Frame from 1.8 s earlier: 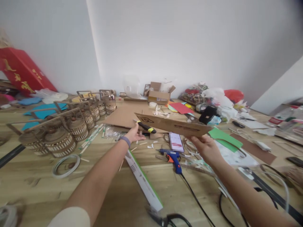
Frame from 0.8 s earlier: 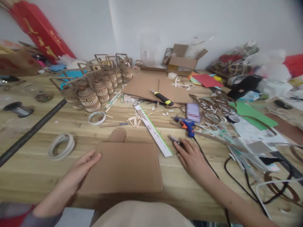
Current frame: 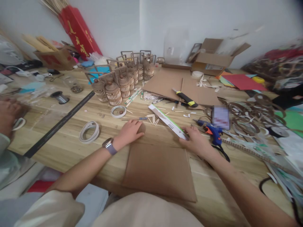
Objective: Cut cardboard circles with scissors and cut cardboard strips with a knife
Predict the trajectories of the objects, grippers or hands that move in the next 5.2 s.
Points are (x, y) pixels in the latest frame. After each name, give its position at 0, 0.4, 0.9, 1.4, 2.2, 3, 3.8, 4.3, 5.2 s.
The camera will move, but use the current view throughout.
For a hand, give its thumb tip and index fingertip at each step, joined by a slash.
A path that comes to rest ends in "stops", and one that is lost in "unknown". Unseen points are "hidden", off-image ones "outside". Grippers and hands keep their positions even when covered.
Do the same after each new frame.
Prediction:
small rectangular cardboard piece: (160, 170) (156, 170) (161, 145) stops
cardboard strip with one white and green side: (168, 122) (178, 132) (164, 148) (162, 154) (160, 154) (160, 154) (162, 154) (163, 154) (165, 154)
left hand: (141, 133)/(141, 123) (139, 170)/(146, 153) (146, 160)/(147, 155) (138, 156)/(143, 152) (132, 154)/(139, 152) (132, 153)/(139, 151) (128, 150)/(140, 151) (132, 148)/(141, 152) (147, 147)/(167, 154)
right hand: (180, 138)/(178, 131) (190, 155)/(190, 144) (188, 152)/(185, 152) (183, 161)/(177, 153) (188, 159)/(179, 152) (194, 160)/(182, 154) stops

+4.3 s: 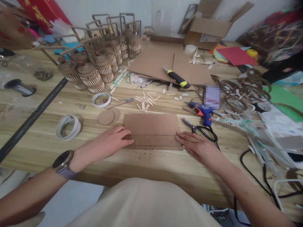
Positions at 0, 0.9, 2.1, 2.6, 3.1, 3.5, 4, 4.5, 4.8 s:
cardboard strip with one white and green side: (154, 141) (157, 140) (161, 141) stops
black and clear pen: hidden hidden hidden hidden hidden (144, 74) (220, 157) (180, 161) (177, 159)
left hand: (121, 140)/(132, 142) (137, 137)/(158, 141) (141, 138)/(160, 141) (157, 141)/(161, 141) (172, 141)/(150, 143) (160, 141)/(155, 143) (144, 132)/(169, 140) (146, 134)/(169, 140) (148, 135)/(169, 141)
right hand: (186, 143)/(175, 138) (186, 143)/(173, 139) (185, 145)/(174, 140) (180, 140)/(177, 142) (151, 97)/(151, 92) (148, 84)/(148, 81) (201, 150)/(204, 152) (162, 152)/(161, 155) (160, 150)/(159, 153)

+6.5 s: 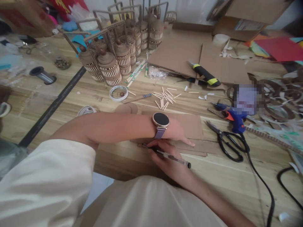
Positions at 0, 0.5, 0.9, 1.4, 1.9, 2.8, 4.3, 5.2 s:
cardboard strip with one white and green side: (179, 144) (179, 144) (179, 144) (179, 144) (179, 144) (179, 144) (182, 123) (179, 121)
black and clear pen: (168, 156) (163, 158) (168, 159) (245, 176) (170, 159) (244, 171) (181, 107) (181, 107)
left hand: (175, 135)/(192, 146) (183, 140)/(189, 143) (184, 139)/(188, 142) (158, 133)/(192, 146) (178, 140)/(190, 145) (158, 133)/(191, 146) (160, 122)/(166, 116) (157, 120)/(163, 116)
right hand: (153, 149)/(148, 148) (148, 150)/(144, 150) (153, 150)/(149, 151) (207, 159)/(207, 161) (153, 151)/(149, 150) (210, 157)/(208, 159) (234, 137)/(229, 137) (216, 125)/(211, 126)

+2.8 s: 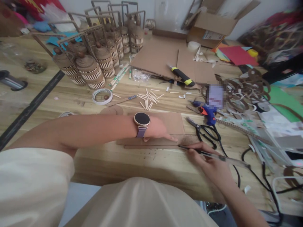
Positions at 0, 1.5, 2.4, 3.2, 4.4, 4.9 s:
yellow and black utility knife: (182, 76) (182, 76) (182, 76) (182, 76) (198, 123) (190, 157)
small rectangular cardboard piece: (155, 131) (158, 129) (157, 137) (159, 134) (157, 132) (154, 130)
cardboard strip with one white and green side: (160, 141) (166, 121) (163, 119) (153, 118) stops
black and clear pen: (214, 156) (163, 106) stops
left hand: (144, 133)/(174, 141) (145, 122)/(151, 116) (143, 121)/(149, 116) (140, 145)/(153, 142) (135, 139)/(147, 135) (137, 124)/(144, 121)
right hand: (190, 149)/(188, 151) (208, 129)/(205, 129) (193, 120)/(190, 121) (190, 117)/(187, 121) (189, 113)/(190, 122) (180, 155)/(173, 149)

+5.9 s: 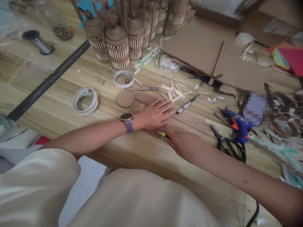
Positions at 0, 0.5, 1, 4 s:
yellow and black utility knife: (173, 141) (171, 138) (170, 139) (212, 163)
right hand: (167, 139)/(165, 136) (175, 138)/(166, 133) (179, 138)/(169, 136) (219, 160)/(202, 154)

